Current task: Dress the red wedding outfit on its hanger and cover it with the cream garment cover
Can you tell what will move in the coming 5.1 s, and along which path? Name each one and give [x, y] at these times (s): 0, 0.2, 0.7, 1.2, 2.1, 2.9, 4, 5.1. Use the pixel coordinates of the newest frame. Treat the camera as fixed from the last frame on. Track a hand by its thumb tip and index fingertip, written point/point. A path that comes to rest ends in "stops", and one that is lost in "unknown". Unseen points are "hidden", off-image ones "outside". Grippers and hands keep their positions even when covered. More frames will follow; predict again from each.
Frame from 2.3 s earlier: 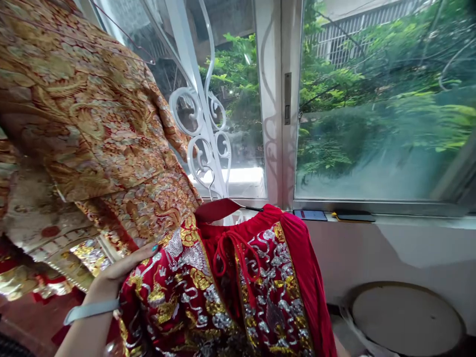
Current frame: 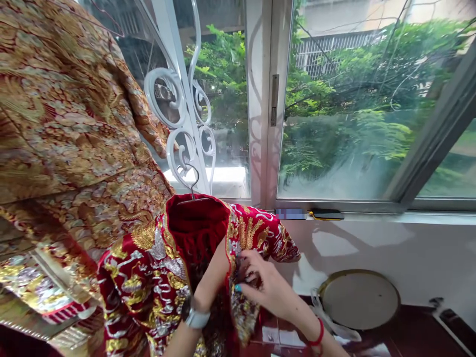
red embroidered wedding jacket: [197, 273] [200, 268] [198, 280] [204, 280] [212, 278] [217, 277] [214, 274] [210, 298]
left hand: [236, 248]/[247, 235] [232, 267]/[230, 252] [214, 266]/[214, 251] [172, 279]/[164, 251] [92, 284]/[101, 289] [207, 319]/[188, 326] [214, 330]/[206, 325] unknown
right hand: [246, 280]/[240, 256] [272, 227]/[272, 215] [252, 215]/[249, 202] [260, 212]/[255, 208] [267, 223]/[263, 212] [254, 266]/[261, 251] [243, 328]/[243, 320] outside

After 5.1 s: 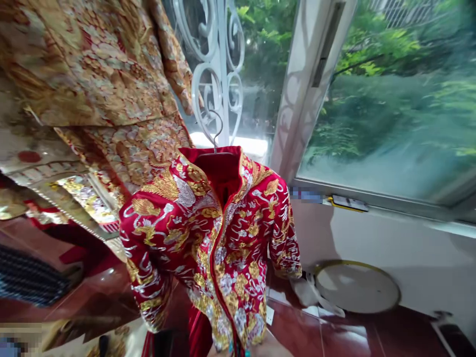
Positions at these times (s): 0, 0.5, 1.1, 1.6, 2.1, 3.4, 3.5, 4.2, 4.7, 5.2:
red embroidered wedding jacket: [216, 243] [218, 240] [222, 237] [225, 233] [224, 231] stops
right hand: outside/[232, 328] outside/[244, 335] [249, 337]/[241, 314] [239, 340]/[233, 312] [236, 333]/[233, 305] [236, 324]/[234, 301] [237, 324]/[232, 305] [235, 323]/[224, 314] unknown

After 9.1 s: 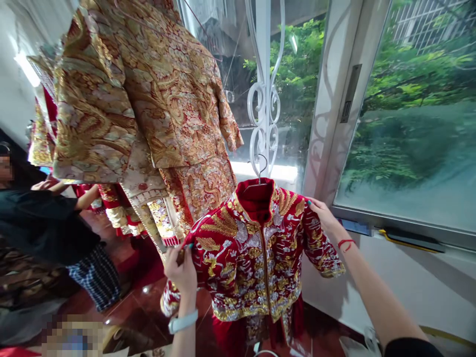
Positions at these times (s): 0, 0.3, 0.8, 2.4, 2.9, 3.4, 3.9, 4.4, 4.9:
red embroidered wedding jacket: [257, 253] [259, 257] [266, 259] [271, 252] [269, 248] [264, 243] [256, 249] [264, 250] [265, 253]
left hand: [187, 240]/[186, 242] [190, 248]/[188, 246] [195, 242]/[195, 236] [251, 216]/[255, 204] [190, 247]/[191, 239] [227, 302]/[228, 297] [195, 302]/[192, 297] [187, 237]/[189, 245] [187, 255]/[190, 258]
right hand: [308, 199]/[301, 196] [311, 204]/[304, 201] [323, 212]/[313, 209] [313, 211]/[310, 194] [313, 203]/[307, 201] [312, 215]/[310, 207] [317, 222]/[317, 205] [329, 212]/[324, 213] [322, 206]/[318, 208]

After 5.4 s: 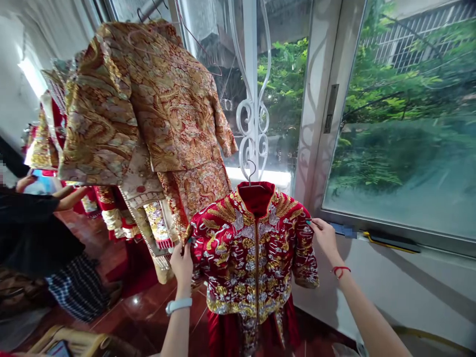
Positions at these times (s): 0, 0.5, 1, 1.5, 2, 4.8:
red embroidered wedding jacket: [253, 253] [254, 253] [250, 255] [246, 264] stops
left hand: [187, 243]/[189, 242] [227, 256]/[221, 240] [211, 293]/[213, 291] unknown
right hand: [309, 222]/[307, 224] [282, 212]/[287, 195] [294, 280]/[293, 293] [247, 199]/[241, 196] [310, 236]/[311, 227] unknown

